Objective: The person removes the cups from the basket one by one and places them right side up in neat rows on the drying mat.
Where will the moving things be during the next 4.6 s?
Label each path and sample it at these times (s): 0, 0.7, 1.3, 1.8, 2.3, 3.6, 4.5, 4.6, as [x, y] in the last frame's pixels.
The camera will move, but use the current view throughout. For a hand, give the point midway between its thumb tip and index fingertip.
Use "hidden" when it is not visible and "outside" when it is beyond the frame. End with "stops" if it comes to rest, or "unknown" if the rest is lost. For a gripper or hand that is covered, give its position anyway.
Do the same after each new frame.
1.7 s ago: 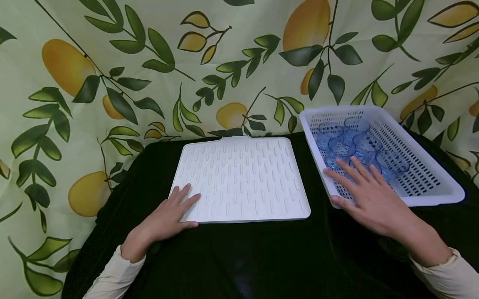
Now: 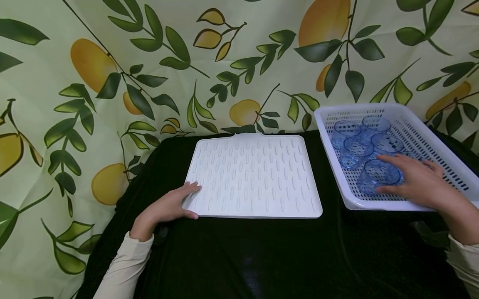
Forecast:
clear blue cup: [378, 178] [379, 177] [383, 173] [380, 176] [381, 176] [345, 158] [296, 164] [290, 165]
right hand: [385, 173] [389, 168] [388, 165] [383, 168] [381, 172] [346, 154] [292, 161] [287, 161]

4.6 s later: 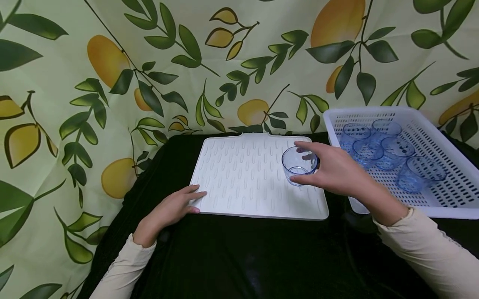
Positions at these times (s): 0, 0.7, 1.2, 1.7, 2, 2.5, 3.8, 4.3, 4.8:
clear blue cup: [299, 165] [262, 157] [259, 159] [253, 151] [242, 148] [233, 143] [224, 142] stops
right hand: [295, 162] [261, 154] [257, 155] [250, 146] [240, 144] [231, 138] [226, 137] [235, 144] [249, 159]

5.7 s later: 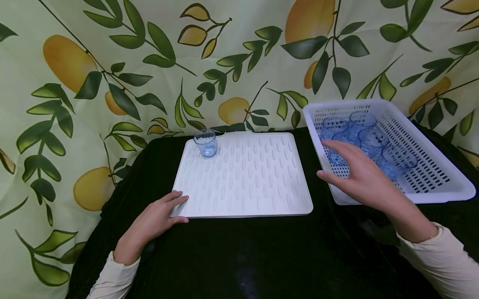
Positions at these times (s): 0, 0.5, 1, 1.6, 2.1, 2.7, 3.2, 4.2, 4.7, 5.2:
clear blue cup: [396, 162] [396, 162] [396, 162] [389, 163] [383, 167] [384, 169] [387, 164] [387, 158] [374, 161] [367, 164]
right hand: [323, 157] [374, 151] [396, 154] [395, 157] [390, 164] [390, 167] [392, 159] [389, 151] [376, 155] [367, 158]

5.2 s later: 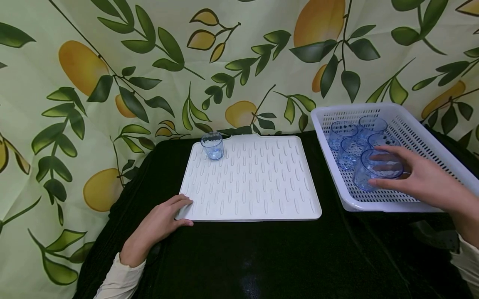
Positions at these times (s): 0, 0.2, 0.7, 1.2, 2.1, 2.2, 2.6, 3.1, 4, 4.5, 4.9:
clear blue cup: [378, 169] [376, 169] [373, 169] [348, 181] [296, 196] [294, 195] [279, 183] [270, 176] [261, 157] [250, 151] [246, 145]
right hand: [377, 163] [376, 163] [374, 164] [350, 176] [293, 193] [290, 192] [277, 182] [268, 172] [260, 152] [250, 145] [247, 139]

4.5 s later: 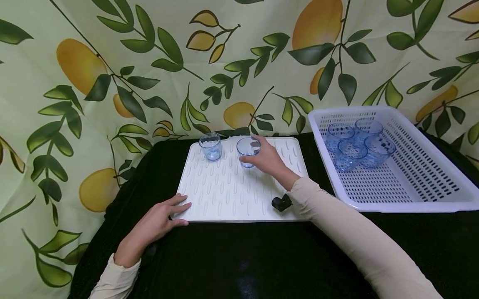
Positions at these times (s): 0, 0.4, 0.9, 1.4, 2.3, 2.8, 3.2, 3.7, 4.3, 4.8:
clear blue cup: [249, 152] [244, 146] stops
right hand: [248, 146] [245, 140] [242, 139] [240, 140] [241, 139] [241, 139] [243, 140] [260, 129] [336, 127] [351, 143]

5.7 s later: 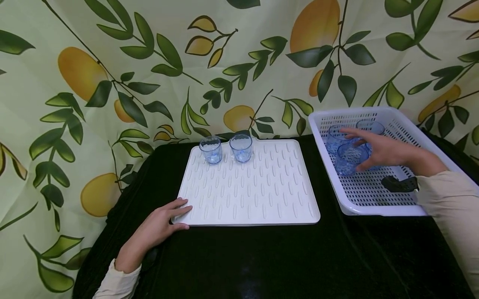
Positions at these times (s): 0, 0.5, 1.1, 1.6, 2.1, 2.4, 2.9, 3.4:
right hand: [352, 150] [348, 160] [347, 166] [349, 161] [350, 154] [350, 154] [348, 148] [350, 145]

